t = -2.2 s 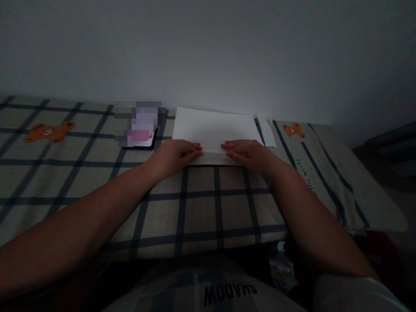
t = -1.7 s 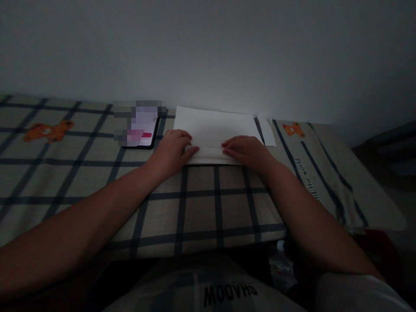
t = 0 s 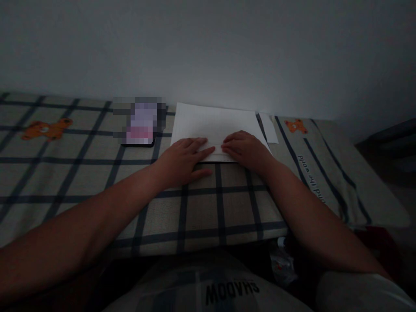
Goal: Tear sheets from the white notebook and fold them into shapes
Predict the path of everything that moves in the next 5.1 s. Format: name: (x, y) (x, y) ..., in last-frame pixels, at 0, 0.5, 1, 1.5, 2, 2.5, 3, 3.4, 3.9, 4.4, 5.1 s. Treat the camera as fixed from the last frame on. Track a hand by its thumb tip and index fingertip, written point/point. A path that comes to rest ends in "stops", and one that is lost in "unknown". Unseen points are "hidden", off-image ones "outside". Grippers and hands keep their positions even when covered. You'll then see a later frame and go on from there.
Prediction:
folded white paper strip: (214, 147) (217, 144) (217, 121) (212, 147) (210, 158) (212, 164) (213, 165) (214, 168) (215, 169) (215, 169) (215, 163)
left hand: (211, 171)/(214, 148) (210, 169)/(216, 151) (197, 128)/(195, 114) (201, 135)/(201, 143) (206, 135)/(203, 140) (211, 143)/(203, 147) (210, 145)/(200, 148) (213, 147)/(203, 151) (209, 139)/(205, 143) (208, 140)/(204, 146) (209, 144)/(202, 154)
right hand: (224, 149)/(222, 151) (226, 148)/(221, 135) (226, 136)/(225, 131) (216, 140)/(215, 140) (214, 143)/(213, 145) (216, 141)/(222, 150) (215, 142)/(221, 151) (213, 143)/(213, 148) stops

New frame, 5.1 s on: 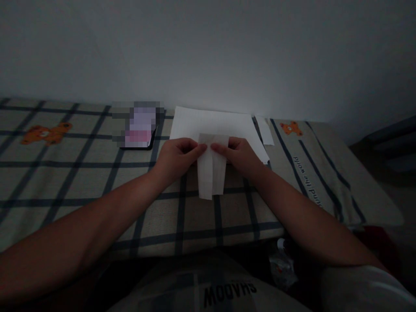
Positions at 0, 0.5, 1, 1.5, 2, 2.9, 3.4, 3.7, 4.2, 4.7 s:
folded white paper strip: (212, 165) (213, 163) (214, 159) (214, 159) (212, 165) (216, 157) (214, 154) (216, 153) (214, 149) (216, 145)

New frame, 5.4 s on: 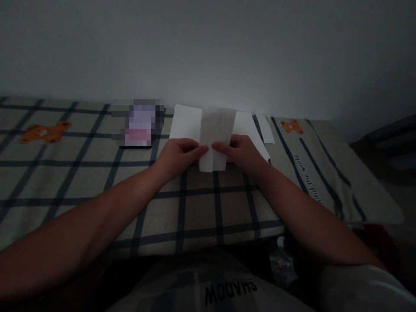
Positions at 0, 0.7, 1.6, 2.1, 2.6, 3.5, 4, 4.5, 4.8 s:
folded white paper strip: (215, 140) (215, 140) (217, 129) (216, 123) (220, 120) (212, 141) (211, 144) (211, 158) (209, 163)
left hand: (208, 149)/(203, 155) (208, 149)/(200, 156) (208, 146)/(203, 153) (208, 146)/(203, 152) (208, 149)/(206, 153) (200, 141)/(201, 140) (195, 136)/(198, 131) (205, 146)/(205, 141) (206, 148)/(204, 151)
right hand: (213, 145)/(212, 148) (211, 147)/(210, 150) (213, 144)/(212, 146) (213, 144)/(212, 146) (215, 141)/(214, 144) (216, 139)/(217, 143) (224, 140)/(216, 138) (213, 145)/(210, 146) (209, 149)/(210, 153)

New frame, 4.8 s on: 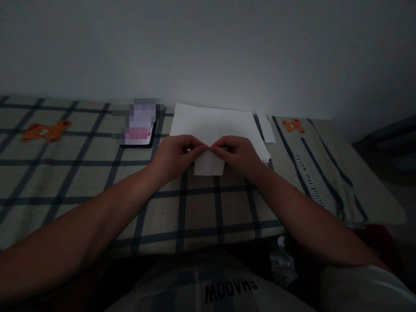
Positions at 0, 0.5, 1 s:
folded white paper strip: (209, 162) (208, 154) (210, 144)
left hand: (206, 147)/(204, 150) (201, 141)/(197, 146) (201, 141)/(198, 144)
right hand: (209, 149)/(210, 152) (215, 142)/(219, 146) (216, 140)/(221, 147)

